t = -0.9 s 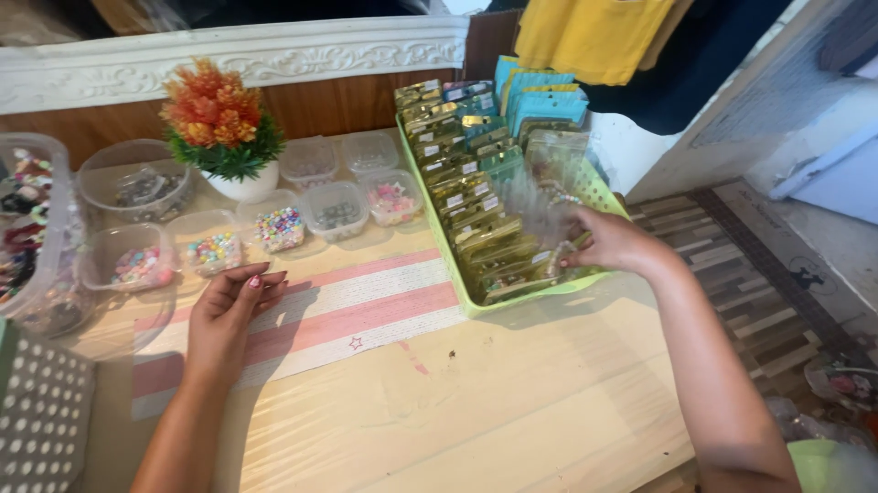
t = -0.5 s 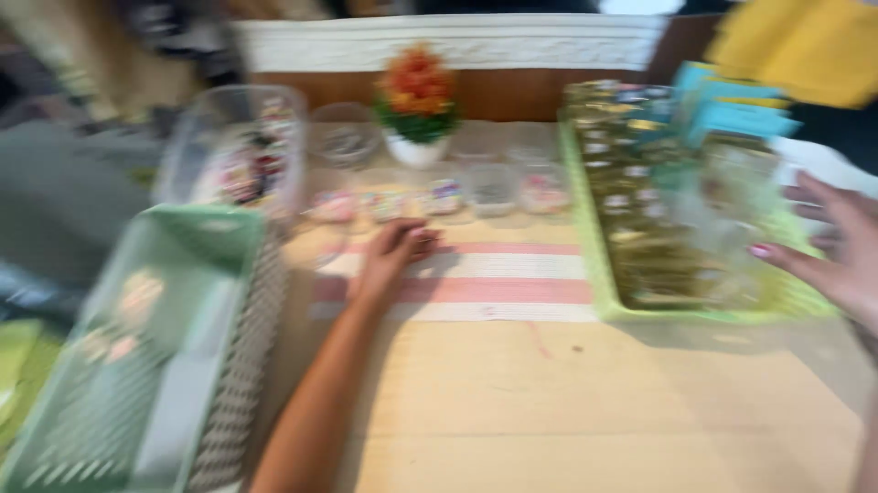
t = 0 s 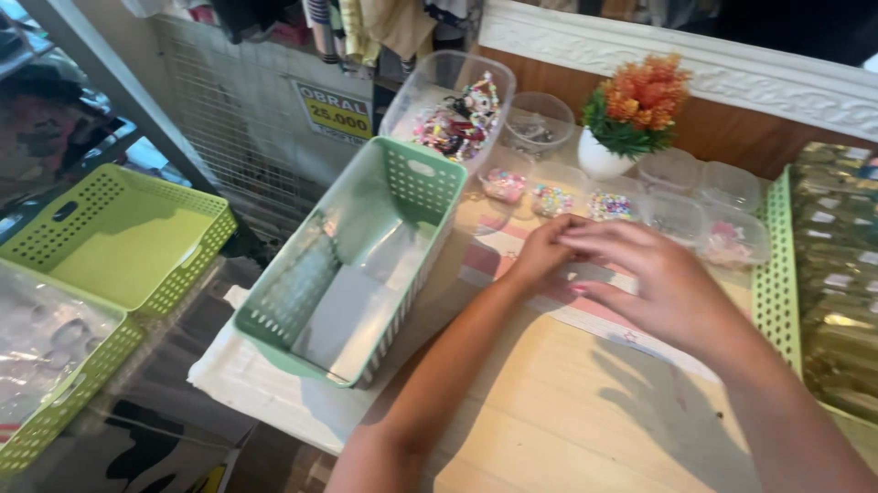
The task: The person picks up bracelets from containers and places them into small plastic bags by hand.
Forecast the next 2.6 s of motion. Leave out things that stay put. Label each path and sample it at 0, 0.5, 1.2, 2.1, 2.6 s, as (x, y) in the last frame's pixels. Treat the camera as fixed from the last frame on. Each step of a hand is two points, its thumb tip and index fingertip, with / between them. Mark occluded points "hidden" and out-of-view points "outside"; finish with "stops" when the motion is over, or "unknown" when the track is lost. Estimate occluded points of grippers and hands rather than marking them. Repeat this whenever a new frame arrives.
small empty clear plastic bag: hidden hidden (339, 277) (473, 190) (545, 159)
left hand: (587, 230)/(596, 224) (584, 231)/(597, 226) (583, 230)/(596, 225) (478, 175)/(508, 170) (502, 153)/(516, 146)
right hand: (577, 292)/(564, 242) (359, 313)/(366, 282) (348, 267)/(341, 263) (503, 166)/(512, 159) (545, 173)/(575, 120)

